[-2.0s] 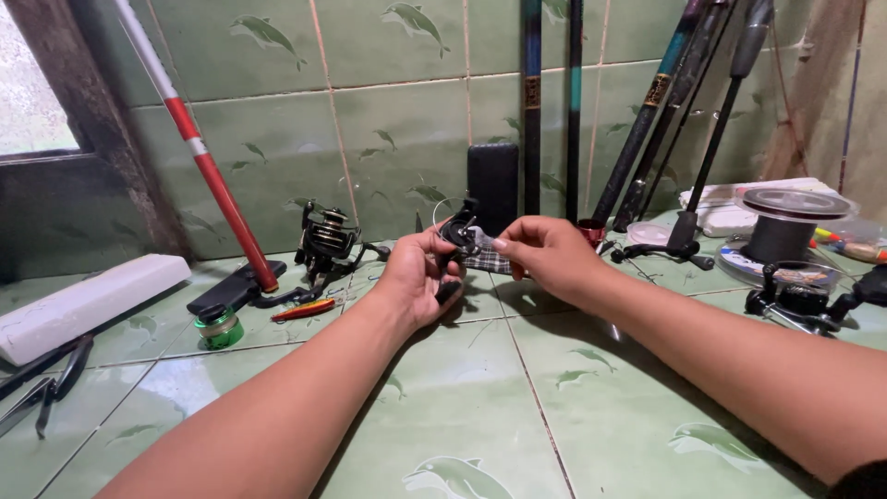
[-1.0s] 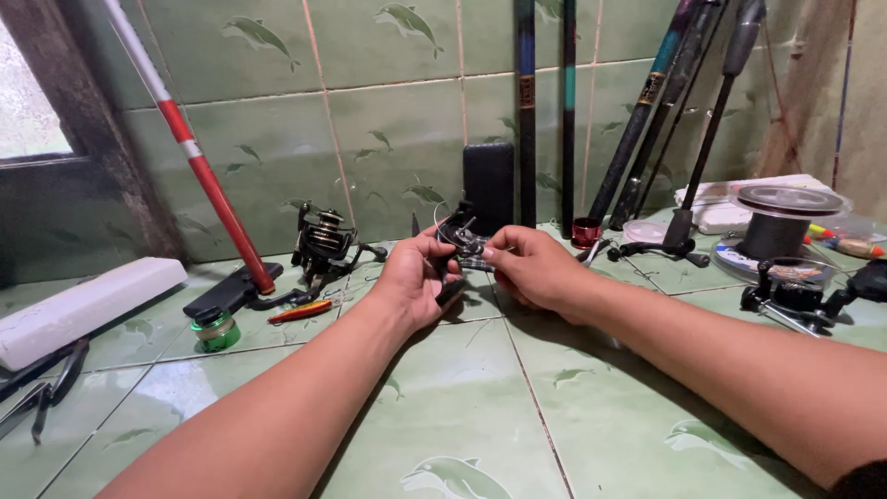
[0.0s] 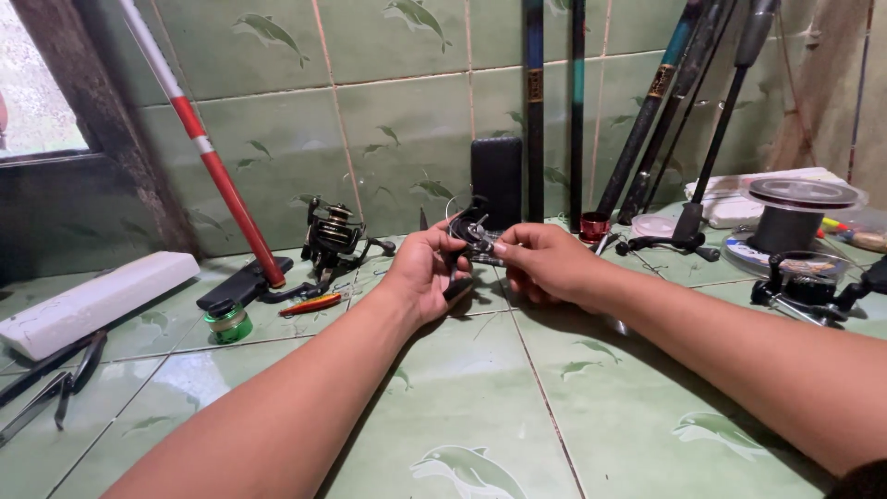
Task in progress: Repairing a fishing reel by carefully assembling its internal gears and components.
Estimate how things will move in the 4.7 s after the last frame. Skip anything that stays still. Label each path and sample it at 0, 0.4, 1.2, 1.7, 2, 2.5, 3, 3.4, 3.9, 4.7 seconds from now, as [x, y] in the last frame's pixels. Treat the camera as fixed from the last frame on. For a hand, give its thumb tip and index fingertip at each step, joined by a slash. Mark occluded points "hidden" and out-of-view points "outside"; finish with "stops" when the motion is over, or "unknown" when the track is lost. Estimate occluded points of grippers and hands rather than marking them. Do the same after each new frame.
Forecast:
black spinning reel body: [455, 256] [457, 258] [457, 258] [470, 279] [480, 287] [477, 279] [477, 279] [477, 279] [478, 295] [461, 298]
black reel rotor with wire bail: [468, 229] [473, 232] [472, 229] [486, 264] [507, 276] [499, 271] [499, 271] [499, 271] [497, 269] [483, 279]
silver wrench: [493, 255] [503, 238] [520, 284] [510, 276] [556, 299] stops
small red screwdriver: hidden hidden hidden hidden [578, 259] [578, 259] [578, 259] [546, 247] [563, 217] [403, 180]
left hand: [460, 246]/[463, 215] [461, 247]/[469, 215] [463, 247]/[469, 217] [482, 257]/[477, 238] [517, 233]/[506, 222] [588, 177]/[590, 170] [510, 213]/[516, 207] [499, 251]/[499, 253] [508, 280]/[496, 251] [376, 199]/[378, 200]
right hand: [500, 249]/[500, 259] [517, 242]/[516, 246] [503, 255]/[499, 270] [526, 276]/[532, 281] [590, 234]/[585, 232] [737, 166]/[725, 157] [652, 213]/[643, 206] [546, 266]/[550, 258] [554, 237]/[558, 223] [430, 183]/[427, 165]

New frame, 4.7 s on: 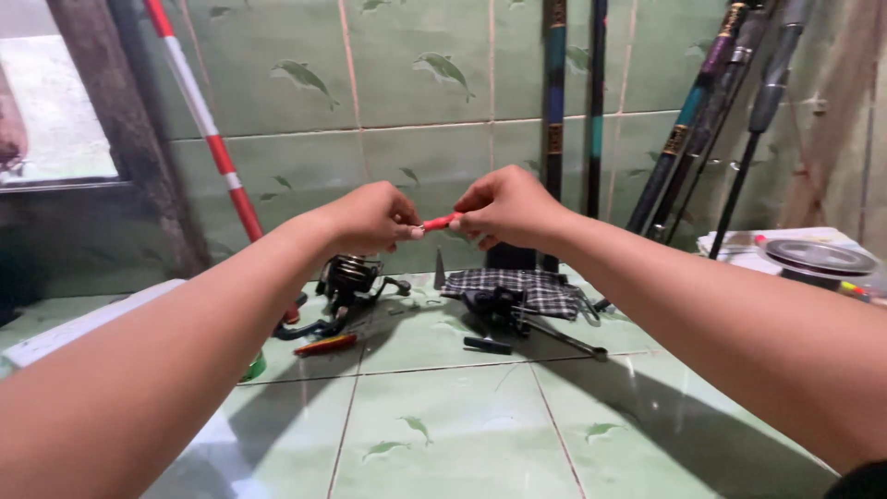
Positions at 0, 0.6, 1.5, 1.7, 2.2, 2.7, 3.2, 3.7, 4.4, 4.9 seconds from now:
black spinning reel body: [485, 316] [485, 316] [485, 316] [485, 316] hidden hidden hidden hidden [517, 328] [489, 317]
black reel rotor with wire bail: [504, 305] [504, 305] [504, 305] [504, 305] hidden hidden hidden hidden [534, 319] [503, 313]
silver wrench: [563, 337] [563, 337] [563, 337] [563, 337] [563, 337] hidden hidden hidden [585, 343] [521, 322]
small red screwdriver: [438, 223] [173, 304] [27, 419] hidden hidden hidden hidden hidden hidden hidden
left hand: [414, 238]/[415, 239] [141, 330]/[138, 315] [191, 315]/[186, 299] [394, 269]/[389, 267] [751, 272]/[745, 267] outside outside outside [522, 288]/[524, 277] [495, 336]/[492, 291]
right hand: [461, 226]/[459, 211] [205, 303]/[206, 296] [248, 271]/[253, 271] [459, 244]/[460, 246] [845, 252]/[848, 255] outside outside outside [573, 336]/[578, 330] [528, 331]/[551, 336]

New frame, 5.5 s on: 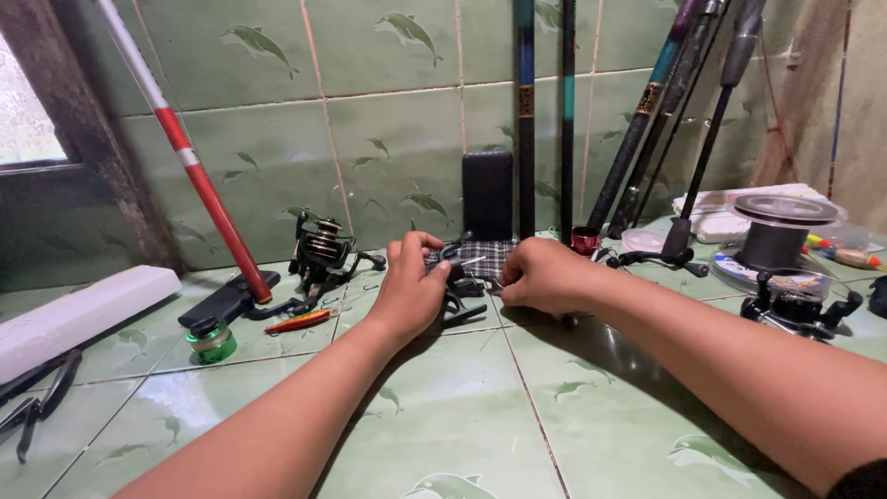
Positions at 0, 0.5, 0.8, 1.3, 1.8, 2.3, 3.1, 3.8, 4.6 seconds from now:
black spinning reel body: [450, 288] [455, 273] [441, 268] [439, 268] [431, 264] [405, 262] [431, 293] [426, 293] [421, 299]
black reel rotor with wire bail: [457, 270] [444, 256] [443, 242] [440, 240] [434, 239] [414, 236] [444, 265] [438, 261] [440, 272]
silver wrench: [499, 267] [506, 252] [494, 249] [490, 239] [482, 239] [472, 237] [469, 266] [460, 275] [456, 272]
left hand: [446, 263]/[440, 243] [458, 274]/[437, 246] [442, 242]/[429, 223] [411, 240]/[433, 239] [425, 225]/[431, 235] [397, 232]/[430, 246] [432, 223]/[444, 266] [415, 230]/[436, 268] [448, 240]/[450, 257]
right hand: [504, 298]/[511, 300] [511, 254]/[505, 253] [478, 269]/[491, 274] [480, 253]/[487, 268] [483, 244]/[499, 277] [487, 249]/[465, 244] [473, 269]/[467, 269] [463, 273]/[468, 290] [470, 272]/[473, 285]

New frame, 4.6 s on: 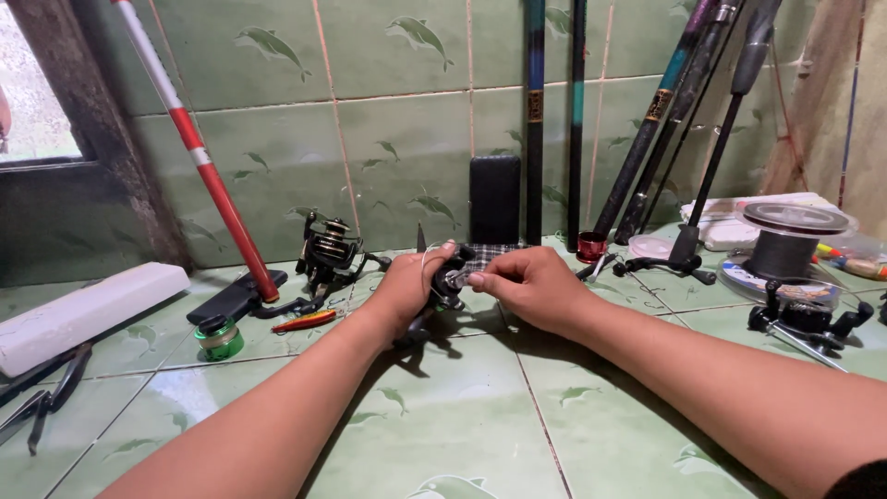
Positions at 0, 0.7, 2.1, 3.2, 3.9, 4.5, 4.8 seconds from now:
silver wrench: [464, 279] [466, 281] [496, 321] [496, 302] [499, 318] stops
left hand: [457, 247]/[458, 264] [459, 248]/[463, 267] [431, 238]/[448, 274] [435, 234]/[445, 267] [430, 237]/[447, 274] [450, 245]/[457, 275] [428, 237]/[447, 273]
right hand: [478, 280]/[481, 293] [476, 282]/[482, 300] [469, 279]/[470, 314] [473, 275]/[484, 306] [470, 278]/[478, 312] [470, 288]/[479, 317] [471, 276]/[480, 309]

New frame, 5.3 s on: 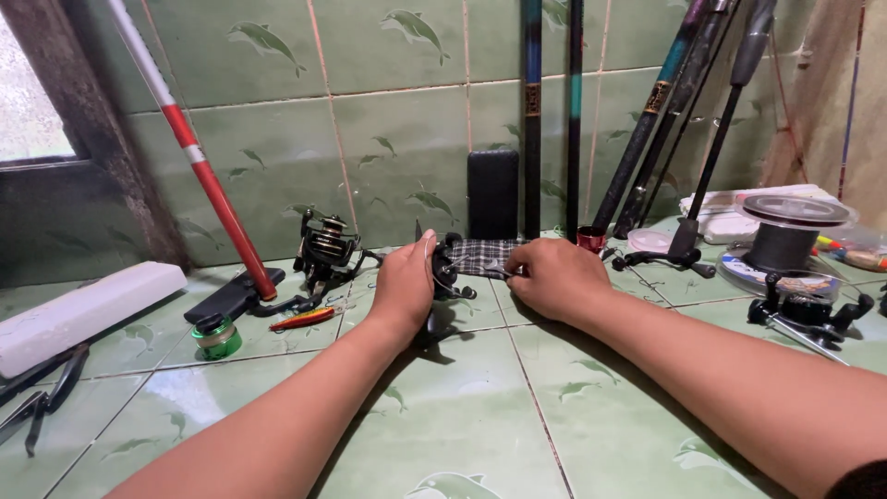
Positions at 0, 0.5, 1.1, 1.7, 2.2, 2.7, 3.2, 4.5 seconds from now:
black spinning reel body: [435, 297] [446, 308] [446, 309] [446, 307] [445, 308] [447, 310] [445, 310] [419, 279]
black reel rotor with wire bail: [448, 269] [454, 282] [456, 284] [456, 280] [454, 282] [456, 283] [456, 282] [423, 249]
left hand: [435, 236]/[445, 271] [445, 250]/[448, 278] [449, 258]/[455, 273] [448, 254]/[455, 273] [447, 254]/[452, 276] [449, 256]/[454, 277] [450, 256]/[456, 275] [408, 236]/[417, 245]
right hand: [519, 279]/[513, 276] [466, 287]/[459, 273] [475, 283]/[473, 284] [474, 278]/[475, 283] [475, 289]/[475, 272] [474, 289]/[471, 278] [476, 284]/[475, 282] [484, 267]/[480, 259]

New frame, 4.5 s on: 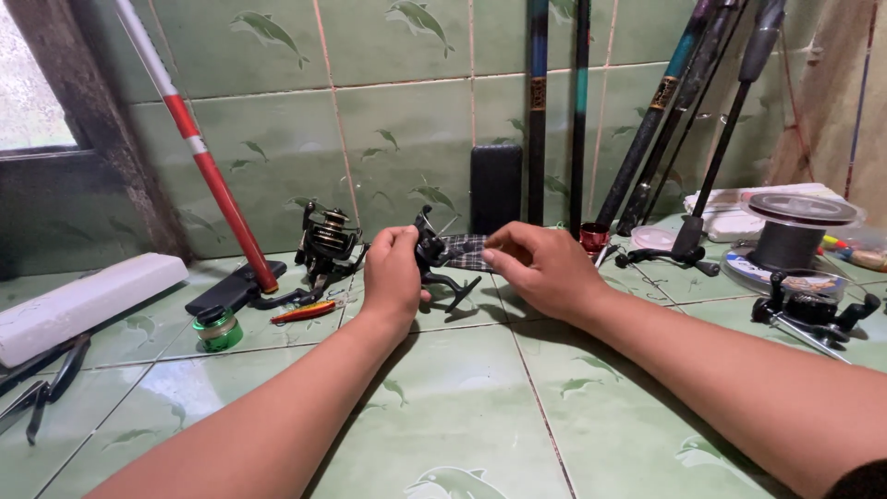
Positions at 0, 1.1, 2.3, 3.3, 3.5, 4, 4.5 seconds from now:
black spinning reel body: [427, 272] [421, 270] [418, 270] [418, 272] [418, 273] [430, 284] [438, 286]
black reel rotor with wire bail: [431, 241] [508, 203] [494, 254] [511, 233] [511, 233] hidden hidden
left hand: [416, 228]/[424, 237] [399, 229]/[421, 241] [393, 233]/[412, 240] [394, 232]/[417, 242] [399, 234]/[421, 244] [420, 239]/[438, 254] [429, 243]/[445, 259]
right hand: [493, 259]/[489, 251] [549, 204]/[531, 221] [518, 258]/[513, 252] [492, 288]/[472, 284] [487, 292]/[476, 292] [491, 249]/[478, 245] [486, 264]/[482, 256]

